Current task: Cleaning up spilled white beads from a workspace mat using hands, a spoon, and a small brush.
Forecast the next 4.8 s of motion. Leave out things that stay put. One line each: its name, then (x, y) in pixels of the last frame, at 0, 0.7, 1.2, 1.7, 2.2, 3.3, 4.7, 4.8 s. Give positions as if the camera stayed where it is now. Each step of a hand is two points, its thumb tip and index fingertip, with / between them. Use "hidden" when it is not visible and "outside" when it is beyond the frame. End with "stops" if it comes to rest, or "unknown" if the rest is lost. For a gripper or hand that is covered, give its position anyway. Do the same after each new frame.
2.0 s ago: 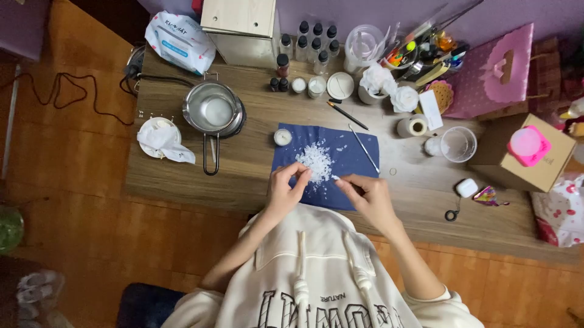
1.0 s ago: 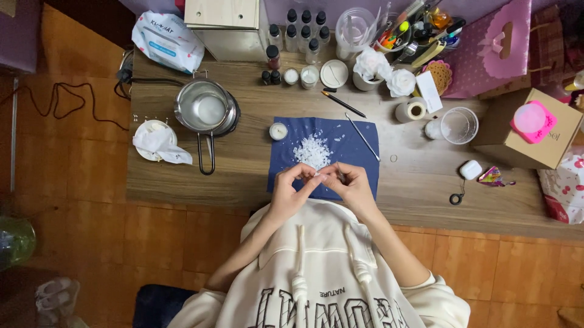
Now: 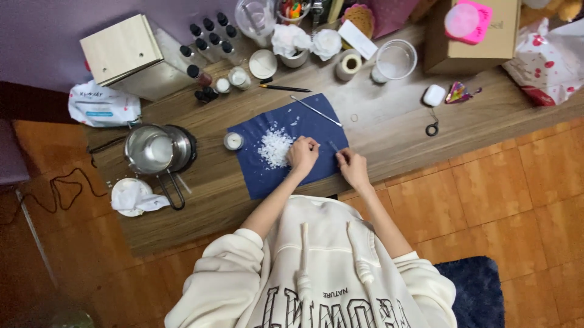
thin metal tool: (338, 152) (325, 154) (298, 140) hidden hidden (303, 152) stops
left hand: (316, 147)/(316, 147) (287, 155)/(284, 144) (286, 161)/(274, 139) (273, 155)/(267, 142) (270, 158)/(258, 147) (280, 159)/(274, 146) (266, 136)/(272, 153) (267, 136)/(272, 153)
right hand: (337, 153)/(337, 154) (332, 152)/(330, 149) (316, 135)/(317, 132) (288, 142)/(284, 138) (285, 149)/(275, 138) (290, 159)/(279, 141) (307, 125)/(304, 126) (300, 128)/(297, 129)

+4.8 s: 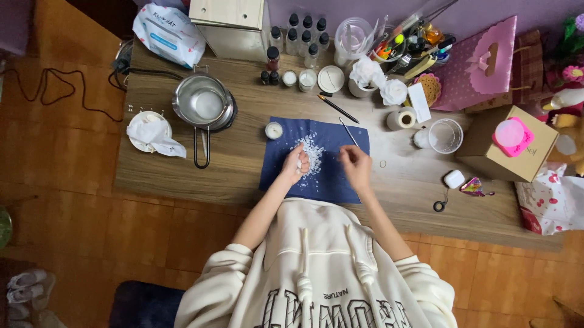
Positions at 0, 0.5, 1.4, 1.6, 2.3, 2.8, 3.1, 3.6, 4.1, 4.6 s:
white wax flakes: (300, 163) (295, 170) (299, 164) (299, 164) (303, 167) (310, 166) (314, 167) (304, 167) stops
left hand: (304, 141)/(300, 159) (301, 142)/(299, 158) (256, 161)/(258, 174) (295, 149)/(299, 160) (303, 148)/(310, 153) (314, 155)/(318, 160) (299, 144)/(307, 144) (300, 145)/(309, 142) (293, 148)/(316, 149) (303, 144)/(315, 150)
right hand: (343, 150)/(340, 150) (284, 172)/(281, 152) (291, 165)/(299, 167) (292, 166)/(299, 168) (324, 138)/(315, 142) (314, 146)/(307, 153) (316, 147)/(314, 157) (296, 164)/(297, 167) (293, 168)/(299, 170) (289, 167)/(297, 168)

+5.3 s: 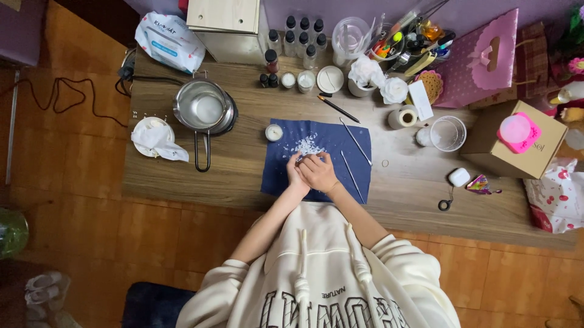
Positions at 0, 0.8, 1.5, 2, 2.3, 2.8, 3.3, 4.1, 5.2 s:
clear plastic cup: (445, 134) (445, 134) (445, 134) (445, 134) (452, 133) (381, 116) (320, 111) stops
white wax flakes: (306, 169) (307, 168) (310, 172) (310, 170) (304, 167) (304, 169) (305, 167) (313, 101) (310, 157)
left hand: (300, 149)/(304, 159) (311, 150)/(313, 158) (315, 154)/(313, 164) (315, 150)/(307, 169) (303, 144)/(303, 161) (309, 150)/(305, 165) (309, 146)/(312, 155) (308, 74)/(311, 98) (301, 73)/(316, 93)
right hand: (292, 169)/(302, 169) (297, 168)/(307, 168) (333, 140)/(336, 155) (453, 141)/(430, 150) (444, 145)/(439, 150) (384, 126)/(381, 135) (326, 115)/(326, 128) (337, 143)/(327, 157) (338, 150)/(328, 162)

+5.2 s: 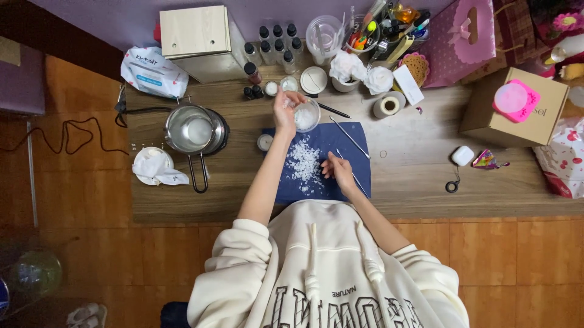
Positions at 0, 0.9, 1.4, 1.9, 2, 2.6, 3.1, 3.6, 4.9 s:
left hand: (276, 85)/(295, 102) (314, 108)/(316, 98) (301, 187)/(298, 189) (306, 191)/(306, 195) (309, 193)/(309, 193) (307, 178)/(309, 174) (300, 180)/(298, 151) (308, 170)/(305, 157) (304, 149)/(301, 167)
right hand: (330, 152)/(322, 165) (304, 154)/(304, 136) (318, 185)/(321, 178) (314, 197)/(315, 195) (313, 199)/(313, 196) (312, 175)/(312, 175) (309, 182)/(310, 152) (309, 173)/(312, 157) (312, 155)/(308, 158)

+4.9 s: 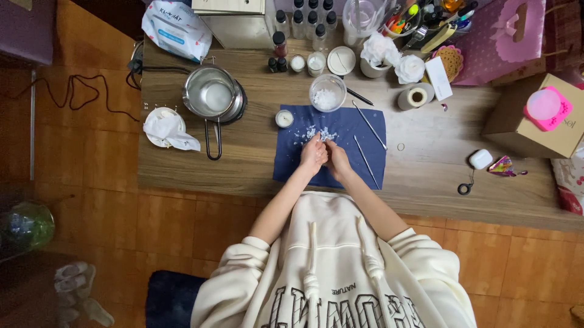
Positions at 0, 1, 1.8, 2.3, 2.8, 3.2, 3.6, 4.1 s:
white wax flakes: (324, 151) (329, 152) (318, 157) (317, 157) (316, 160) (318, 160) stops
left hand: (320, 132)/(316, 150) (326, 136)/(331, 140) (316, 139)/(326, 145) (315, 142)/(332, 139) (315, 136)/(320, 143) (320, 139)/(321, 150) (321, 137)/(325, 146) (321, 133)/(318, 151)
right hand: (328, 138)/(323, 141) (324, 136)/(323, 151) (313, 137)/(317, 160) (305, 147)/(309, 156) (318, 136)/(317, 146) (337, 129)/(328, 141) (342, 131)/(334, 134) (343, 132)/(334, 135)

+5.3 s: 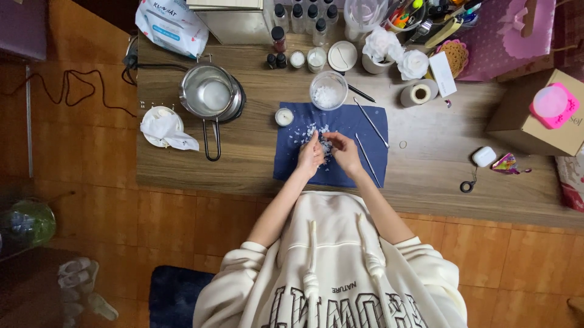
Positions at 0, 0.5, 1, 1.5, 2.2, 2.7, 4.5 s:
white wax flakes: (319, 154) (319, 155) (329, 147) (330, 106) (326, 95) stops
left hand: (317, 128)/(313, 150) (313, 126)/(317, 150) (331, 119)/(333, 146) (324, 76)/(336, 94) (298, 70)/(327, 75) (310, 107)/(333, 110) (331, 134)/(339, 132)
right hand: (332, 152)/(321, 133) (337, 133)/(327, 143) (334, 122)/(322, 129) (341, 78)/(325, 82) (349, 63)/(329, 59) (330, 101)/(328, 81) (346, 127)/(331, 123)

